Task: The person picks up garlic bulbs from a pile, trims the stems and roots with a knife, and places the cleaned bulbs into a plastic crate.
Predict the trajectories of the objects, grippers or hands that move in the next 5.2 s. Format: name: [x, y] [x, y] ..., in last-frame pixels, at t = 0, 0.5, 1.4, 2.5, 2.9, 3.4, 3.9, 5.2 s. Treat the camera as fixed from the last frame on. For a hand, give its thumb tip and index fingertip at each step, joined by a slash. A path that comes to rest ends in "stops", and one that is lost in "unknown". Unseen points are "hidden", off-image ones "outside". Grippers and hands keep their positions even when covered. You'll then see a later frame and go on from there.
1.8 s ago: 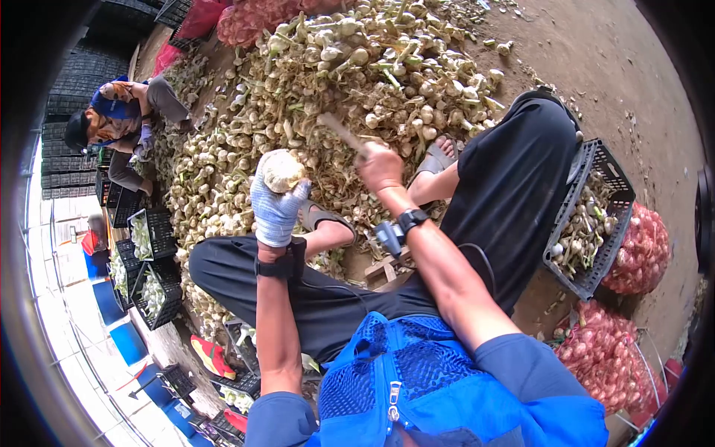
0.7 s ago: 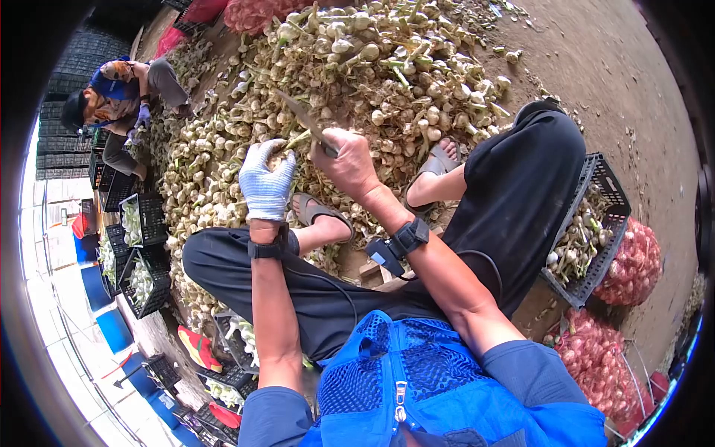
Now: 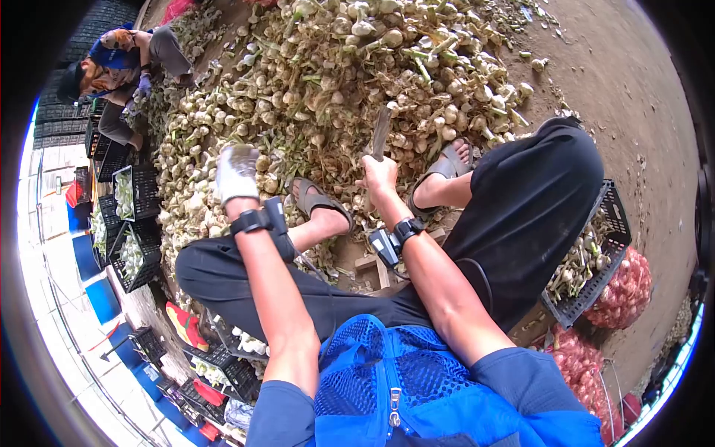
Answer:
broad-bladed knife: [379, 143] [389, 143] [363, 115] [329, 153] [378, 121] [325, 163] [357, 139] [340, 161]
garlic bulb: hidden hidden [336, 97] [294, 135] [301, 136] [298, 145] [313, 170] [289, 157]
left hand: [226, 148]/[232, 143] [325, 105]/[309, 93] [334, 111]/[338, 95] [317, 152]/[305, 136] [327, 145]/[312, 123] [316, 167]/[312, 145] [327, 186]/[328, 162] [293, 139]/[295, 133]
right hand: [364, 157]/[365, 164] [375, 154]/[375, 161] [365, 127]/[376, 133] [340, 153]/[347, 147] [380, 127]/[384, 131] [335, 162]/[345, 153] [363, 147]/[371, 145] [339, 175]/[343, 173]

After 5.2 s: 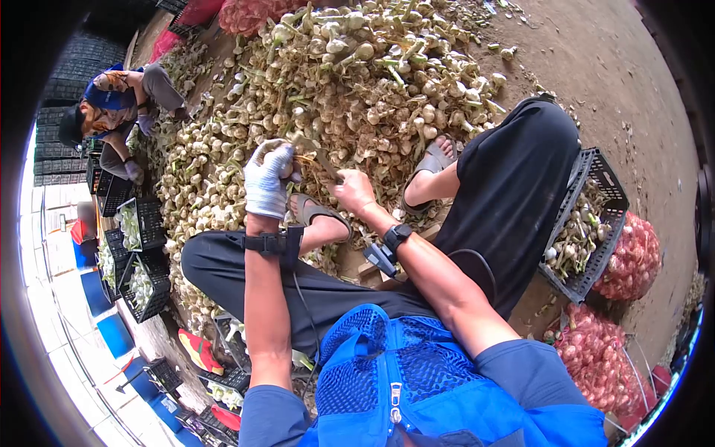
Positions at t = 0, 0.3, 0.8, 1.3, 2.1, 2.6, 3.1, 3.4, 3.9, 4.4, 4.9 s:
broad-bladed knife: [328, 167] [373, 140] [372, 140] [366, 147] [372, 147] [362, 126] [272, 155] [291, 159] [380, 133] [317, 125] [300, 121]
garlic bulb: [279, 162] [147, 219] hidden hidden hidden hidden hidden hidden hidden hidden hidden
large garlic bulb: hidden hidden hidden hidden [294, 138] [218, 105] [231, 134] [261, 140] [275, 166] [244, 146] [248, 154]
left hand: [281, 145]/[283, 141] [144, 217]/[153, 188] [344, 236]/[340, 241] [185, 190]/[187, 173] [293, 137]/[291, 137] [212, 120]/[220, 102] [261, 163]/[235, 117] [289, 162]/[265, 124] [298, 177]/[282, 147] [258, 154]/[247, 123] [257, 151]/[251, 145]
right hand: [329, 179]/[332, 178] [357, 151]/[357, 158] [360, 149]/[361, 159] [355, 161]/[358, 168] [360, 157]/[362, 164] [347, 137]/[349, 146] [290, 155]/[301, 140] [306, 159]/[316, 147] [365, 132]/[370, 137] [301, 136]/[295, 147] [301, 139]/[310, 143]

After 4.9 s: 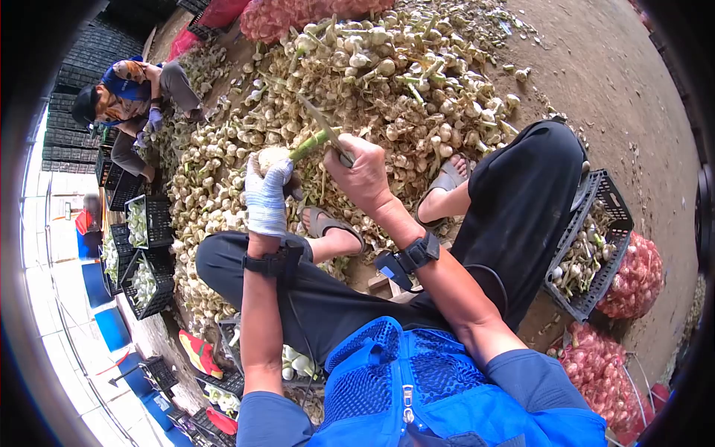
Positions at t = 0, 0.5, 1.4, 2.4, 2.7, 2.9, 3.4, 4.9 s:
broad-bladed knife: [330, 133] [379, 156] [391, 159] [337, 161] [338, 171] [346, 160] [332, 173] [337, 159]
large garlic bulb: [275, 162] [161, 194] hidden hidden hidden hidden hidden hidden
garlic bulb: hidden hidden hidden [308, 143] [312, 159] [311, 169] [307, 160] [296, 179]
left hand: [285, 160]/[278, 153] [159, 192]/[176, 171] [307, 131]/[301, 127] [327, 163]/[323, 139] [332, 173]/[324, 153] [335, 185]/[326, 165] [333, 179]/[326, 163] [296, 164]/[301, 163]
right hand: [330, 152]/[338, 156] [370, 173]/[371, 181] [379, 168]/[378, 176] [348, 170]/[360, 161] [347, 177]/[357, 168] [364, 167]/[372, 163] [341, 174]/[352, 165] [342, 181]/[345, 181]

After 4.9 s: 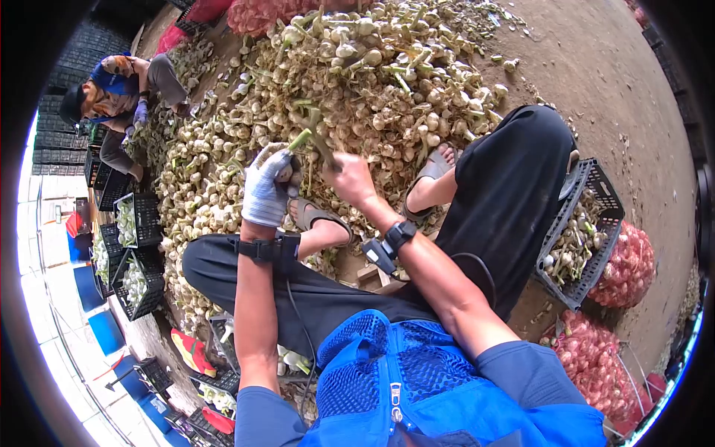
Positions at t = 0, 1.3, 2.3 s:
broad-bladed knife: [323, 148] [359, 144] [352, 133]
left hand: [281, 152]/[286, 151] [310, 154]/[308, 147] [323, 163]/[314, 152]
right hand: [329, 169]/[331, 169] [353, 156]/[357, 164] [361, 153]/[369, 154]

